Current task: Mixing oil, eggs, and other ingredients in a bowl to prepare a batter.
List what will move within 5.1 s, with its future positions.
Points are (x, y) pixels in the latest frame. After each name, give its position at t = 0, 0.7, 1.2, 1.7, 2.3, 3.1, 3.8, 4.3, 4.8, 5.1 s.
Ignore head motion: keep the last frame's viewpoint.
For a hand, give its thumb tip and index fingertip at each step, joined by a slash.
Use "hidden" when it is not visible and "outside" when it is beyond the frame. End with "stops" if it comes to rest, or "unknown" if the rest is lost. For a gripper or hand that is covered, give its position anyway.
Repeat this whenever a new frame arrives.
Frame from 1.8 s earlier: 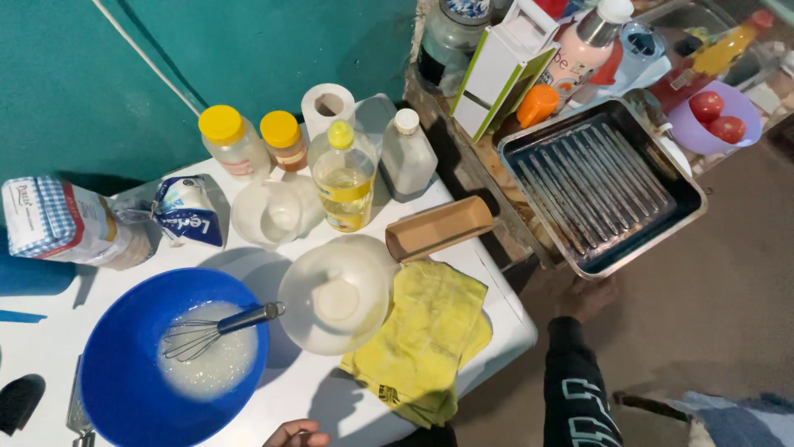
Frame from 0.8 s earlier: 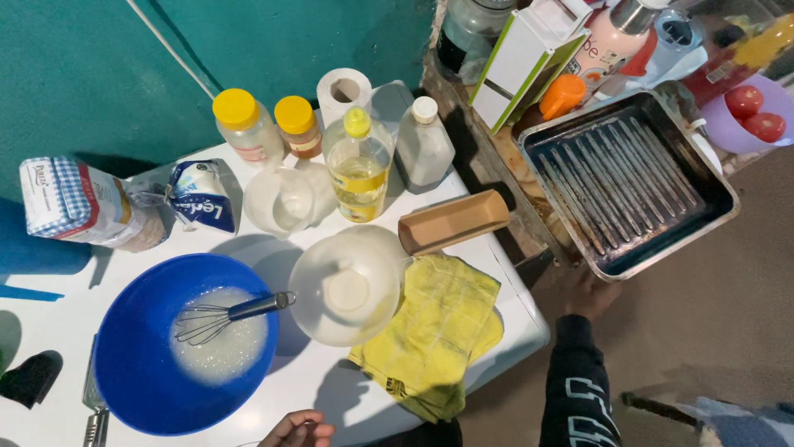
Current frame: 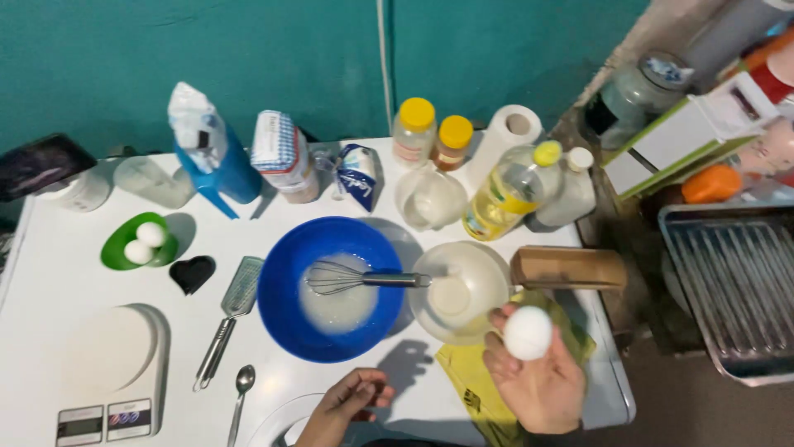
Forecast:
white egg: (527, 333) (367, 295) (364, 278) (325, 285) (331, 287) (332, 274) (329, 248) (337, 269) (329, 282) (319, 277)
clear plastic cup: (153, 181) (153, 181) (153, 181) (153, 181) (153, 181) (143, 184) (214, 217) (232, 376) (262, 366) (258, 344)
left hand: (367, 382)/(380, 377) (362, 303)/(361, 277) (362, 286)/(362, 262) (324, 294)/(320, 273) (332, 295)/(332, 276) (176, 193)/(109, 171) (235, 229)/(190, 197) (237, 394)/(217, 341) (278, 391)/(257, 341) (277, 371)/(257, 322)
right hand: (557, 324)/(509, 306) (389, 295)/(379, 288) (381, 285)/(372, 274) (337, 284)/(333, 285) (343, 286)/(340, 287) (343, 270)/(340, 265) (338, 240)/(334, 239) (345, 265)/(339, 262) (337, 278)/(332, 274) (328, 275)/(323, 271)

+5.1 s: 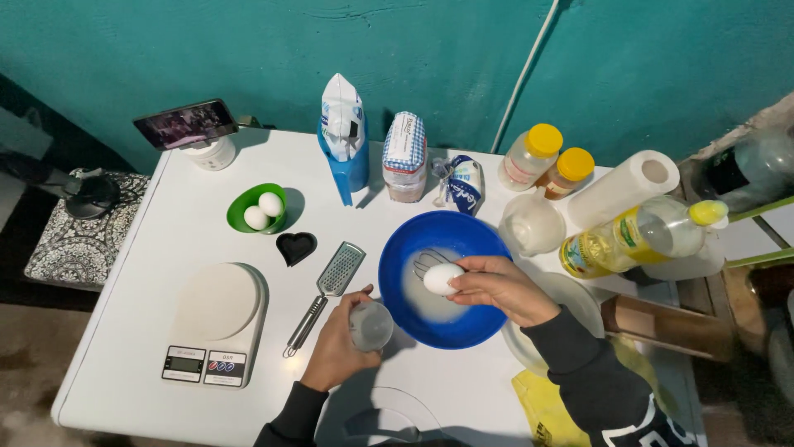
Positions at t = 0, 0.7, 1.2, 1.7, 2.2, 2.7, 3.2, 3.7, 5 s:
white egg: (443, 278) (375, 284) (361, 301) (359, 298) (352, 300) (350, 305) (351, 307) (353, 306) (356, 300)
clear plastic cup: (371, 327) (353, 312) stops
left hand: (381, 356)/(369, 305) (371, 328)/(329, 273) (360, 312)/(358, 286) (361, 309)/(357, 282) (346, 317)/(346, 286) (339, 327)/(338, 300) (333, 330)/(342, 307) (327, 332)/(346, 310) (331, 336)/(347, 314)
right hand: (456, 279)/(444, 272) (382, 286)/(375, 279) (367, 308)/(364, 292) (363, 303)/(358, 290) (364, 309)/(351, 280) (370, 308)/(342, 287) (378, 310)/(346, 289) (380, 309)/(349, 289) (380, 307)/(360, 282)

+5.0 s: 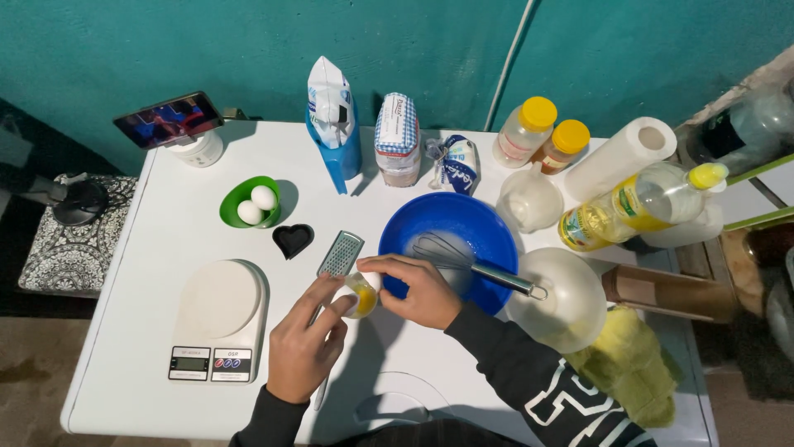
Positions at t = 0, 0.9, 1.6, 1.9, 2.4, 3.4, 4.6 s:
white egg: (357, 286) (346, 291) (361, 279) (407, 237) (472, 176) (481, 225) (426, 201)
left hand: (334, 323)/(349, 300) (343, 312)/(327, 280) (326, 307)/(311, 261) (329, 308)/(314, 270) (327, 312)/(316, 275) (363, 325)/(327, 268) (366, 319)/(336, 275)
right hand: (382, 292)/(360, 268) (368, 301)/(353, 276) (376, 294)/(363, 271) (424, 251)/(411, 230) (481, 192)/(476, 173) (495, 236)/(484, 216) (422, 199)/(446, 201)

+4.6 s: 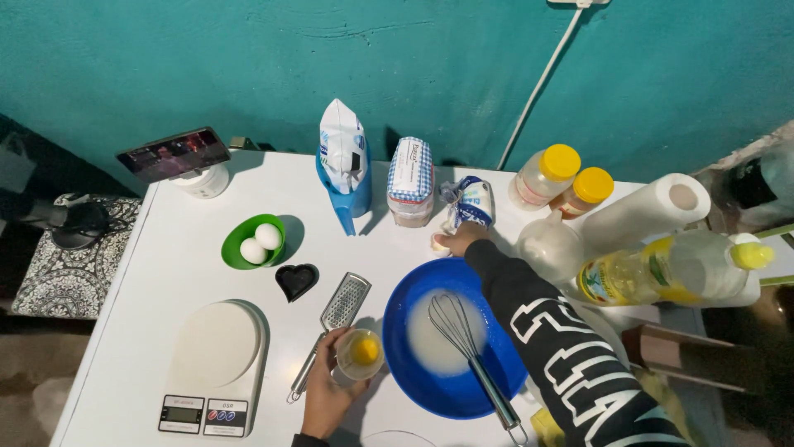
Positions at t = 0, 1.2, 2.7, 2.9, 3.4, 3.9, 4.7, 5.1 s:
clear plastic cup: (360, 354) (420, 344) (430, 363) (390, 351) (357, 358) stops
metal whisk: (475, 363) (475, 363) (475, 363) (502, 400) (500, 357) (478, 386) (467, 371) (478, 387)
left hand: (374, 378)/(344, 327) (406, 358)/(440, 339) (409, 370)/(423, 324) (398, 365)/(363, 304) (367, 366)/(334, 328) (408, 396)/(381, 367) (418, 399)/(383, 345) (416, 398)/(388, 346)
right hand: (436, 239)/(460, 241) (542, 388)/(539, 361) (523, 395)/(516, 372) (494, 387)/(493, 360) (497, 369)/(488, 331) (483, 392)/(469, 363) (477, 371)/(475, 360) (485, 372)/(488, 372)

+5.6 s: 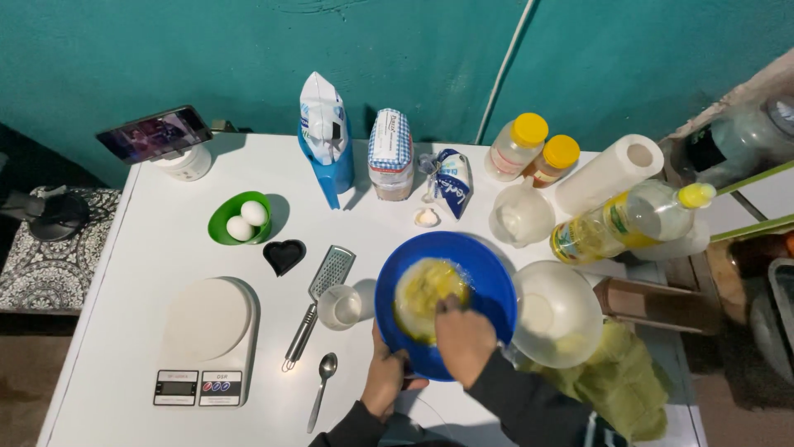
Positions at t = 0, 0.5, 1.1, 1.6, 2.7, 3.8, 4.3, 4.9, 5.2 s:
metal whisk: (452, 308) (484, 301) (474, 295) (485, 332) (486, 330) (464, 332) (458, 321) (464, 333) (470, 338)
blue mixing bowl: (445, 304) (449, 310) (451, 312) (443, 340) (446, 321) (446, 303) stops
left hand: (404, 355)/(380, 311) (402, 358)/(382, 311) (402, 365)/(376, 302) (390, 369)/(371, 307) (398, 357)/(375, 305) (402, 353)/(374, 297) stops
right hand: (460, 327)/(464, 326) (474, 323)/(477, 327) (475, 328)/(468, 308) (482, 345)/(475, 327) (480, 335)/(479, 333) (477, 334)/(471, 323) (480, 335)/(470, 310) (483, 331)/(474, 311) (482, 334)/(474, 317)

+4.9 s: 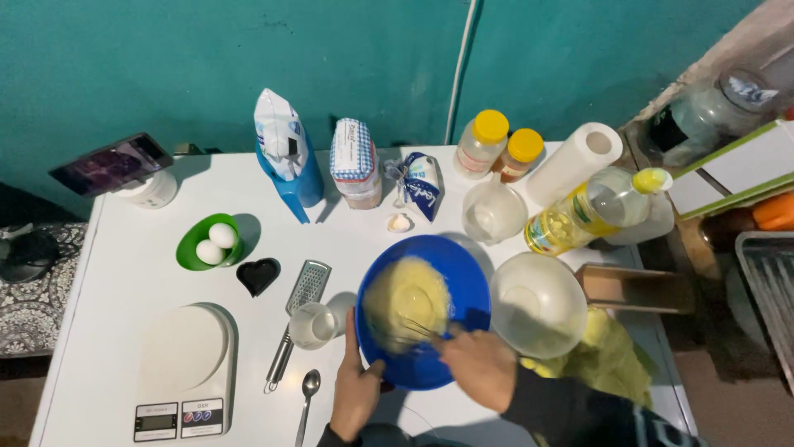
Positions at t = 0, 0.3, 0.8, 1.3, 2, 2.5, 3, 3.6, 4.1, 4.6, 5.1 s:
metal whisk: (437, 337) (443, 341) (429, 324) (448, 302) (447, 349) (427, 305) (454, 291) (455, 283) (441, 332) (447, 297) (442, 342)
right hand: (455, 333)/(446, 313) (455, 335)/(447, 319) (442, 343)/(441, 333) (448, 329)/(437, 300) (454, 343)/(450, 326) (438, 332)/(430, 307) (449, 322)/(437, 299) (455, 312)/(442, 289) (459, 333)/(447, 318) (447, 324)/(444, 311) (453, 339)/(443, 318)

